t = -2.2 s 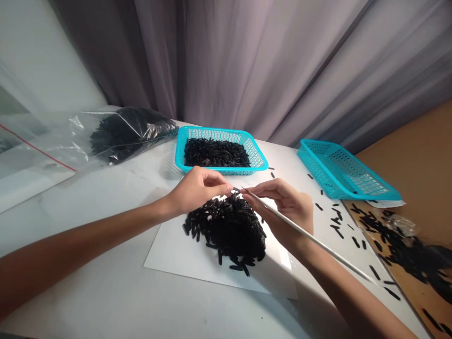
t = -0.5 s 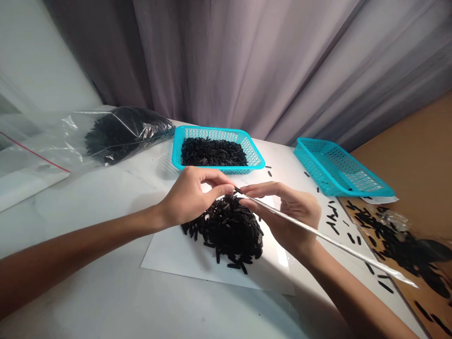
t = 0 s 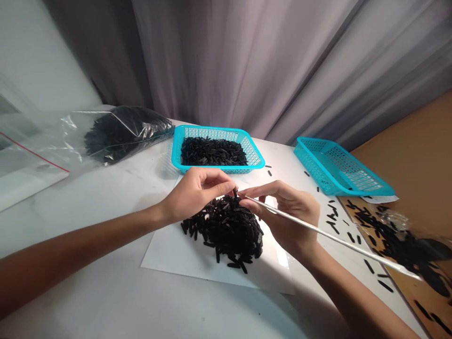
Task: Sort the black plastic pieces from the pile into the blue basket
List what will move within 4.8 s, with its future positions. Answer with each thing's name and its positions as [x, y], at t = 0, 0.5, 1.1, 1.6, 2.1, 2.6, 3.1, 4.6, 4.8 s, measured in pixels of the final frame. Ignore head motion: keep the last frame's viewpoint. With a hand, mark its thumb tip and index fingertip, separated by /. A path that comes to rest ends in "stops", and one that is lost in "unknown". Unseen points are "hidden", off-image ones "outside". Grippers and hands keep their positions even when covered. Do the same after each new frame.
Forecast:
white-handled craft knife: [318, 230] [328, 245] [330, 245] [330, 246] [330, 245] [291, 269] [290, 264] [345, 235] [342, 241]
left hand: [238, 184]/[237, 192] [240, 188]/[243, 196] [240, 191]/[245, 198] [240, 193]/[247, 204] [242, 193]/[250, 200] [244, 190]/[245, 201] [241, 191]/[243, 206] [242, 192]/[234, 184] [242, 193]/[235, 184]
right hand: [239, 201]/[247, 200] [242, 208]/[250, 209] [244, 212]/[251, 210] [243, 215]/[248, 213] [242, 212]/[249, 213] [252, 210]/[241, 218] [247, 206]/[246, 219] [246, 204]/[258, 205] [245, 204]/[258, 206]

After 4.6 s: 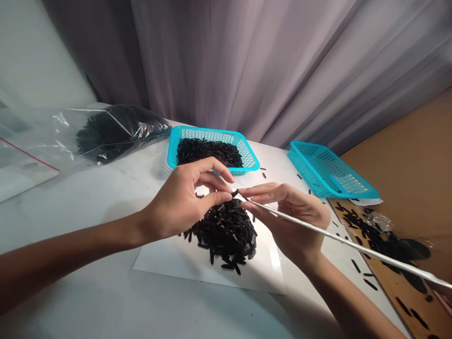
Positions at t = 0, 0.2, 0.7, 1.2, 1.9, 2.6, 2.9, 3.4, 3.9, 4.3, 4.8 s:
white-handled craft knife: [332, 235] [329, 242] [277, 260] [341, 228] [327, 247] [320, 257] [318, 258] [314, 261] [304, 265] [287, 266] [317, 243]
left hand: [237, 194]/[229, 186] [237, 195]/[230, 186] [236, 200]/[229, 192] [239, 197]/[230, 187] [236, 197]/[231, 188] [235, 197]/[231, 187] [235, 195]/[230, 185] [237, 195]/[231, 186] [236, 195]/[232, 187] [235, 199]/[232, 187] [226, 189]/[225, 181]
right hand: [241, 205]/[252, 207] [239, 206]/[252, 208] [245, 205]/[244, 219] [249, 195]/[260, 197] [241, 208]/[249, 209] [242, 208]/[252, 216] [242, 206]/[251, 216] [241, 205]/[248, 217] [243, 208]/[247, 223] [241, 210]/[239, 223] [256, 189]/[257, 197]

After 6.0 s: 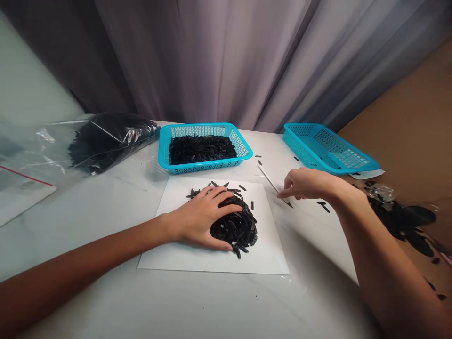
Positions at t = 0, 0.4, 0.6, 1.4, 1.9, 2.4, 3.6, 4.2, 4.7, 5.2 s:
handful of black plastic pieces: hidden hidden hidden [209, 207] [230, 198] [230, 194] [229, 197] [228, 197] stops
small black plastic piece: hidden hidden hidden hidden hidden hidden [216, 187] [198, 164] hidden hidden
left hand: [231, 251]/[242, 210] [229, 246]/[239, 207] [208, 250]/[219, 193] [209, 255]/[212, 183] [211, 217]/[213, 187] [226, 186]/[227, 177] [214, 189]/[215, 188] [197, 161]/[197, 164] [186, 153]/[187, 150] [218, 191]/[220, 193]
right hand: [280, 196]/[292, 198] [238, 236]/[229, 190] [232, 227]/[229, 189] [203, 216]/[200, 202] [218, 187]/[219, 187] [222, 185]/[222, 187] [220, 185]/[220, 193] [219, 185]/[219, 192] [216, 187]/[217, 194] [209, 201]/[211, 204]

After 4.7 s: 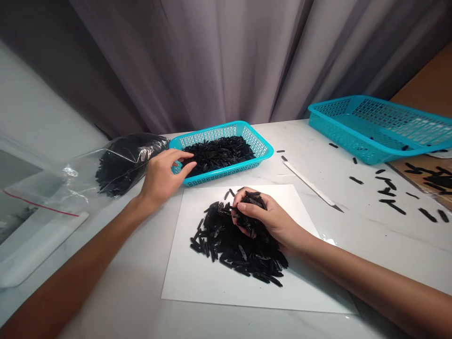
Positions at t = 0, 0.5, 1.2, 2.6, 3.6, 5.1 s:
left hand: [196, 164]/[196, 160] [237, 206]/[239, 209] [230, 201]/[233, 202] [229, 199]/[229, 205] [234, 207]/[240, 207] [230, 203]/[229, 203]
right hand: [233, 201]/[237, 207] [227, 220]/[231, 222] [237, 200]/[236, 207] [239, 196]/[240, 210] [223, 224]/[226, 227] [237, 202]/[236, 209]

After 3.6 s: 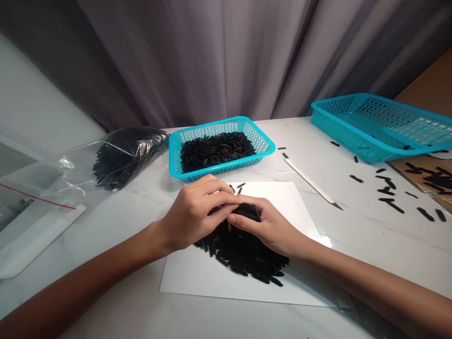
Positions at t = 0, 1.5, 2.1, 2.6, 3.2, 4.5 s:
handful of black plastic pieces: [246, 215] [254, 216] [252, 216] [257, 216] [257, 216] [250, 215]
small black plastic piece: hidden [235, 197] [233, 197] [236, 203] [236, 199] [227, 192]
left hand: [235, 202]/[241, 202] [231, 199]/[230, 198] [232, 200]/[233, 198] [229, 205]/[232, 205] [231, 200]/[225, 198] [225, 194]/[220, 193]
right hand: [224, 219]/[227, 222] [238, 197]/[237, 205] [238, 197]/[238, 207] [241, 205]/[239, 205] [239, 197]/[237, 205] [234, 200]/[232, 204]

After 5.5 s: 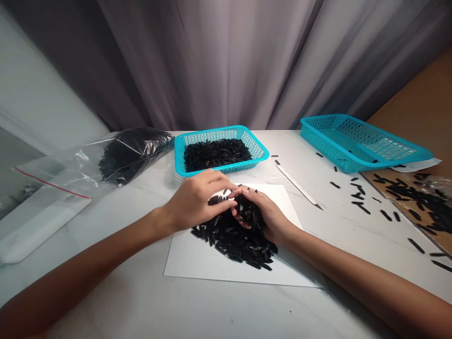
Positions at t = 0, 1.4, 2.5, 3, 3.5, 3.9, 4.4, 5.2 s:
left hand: [232, 198]/[234, 188] [232, 199]/[235, 196] [213, 173]/[211, 159] [235, 203]/[235, 202] [234, 197]/[233, 195] [233, 198]/[231, 196] [233, 197]/[229, 199] [209, 167]/[206, 160]

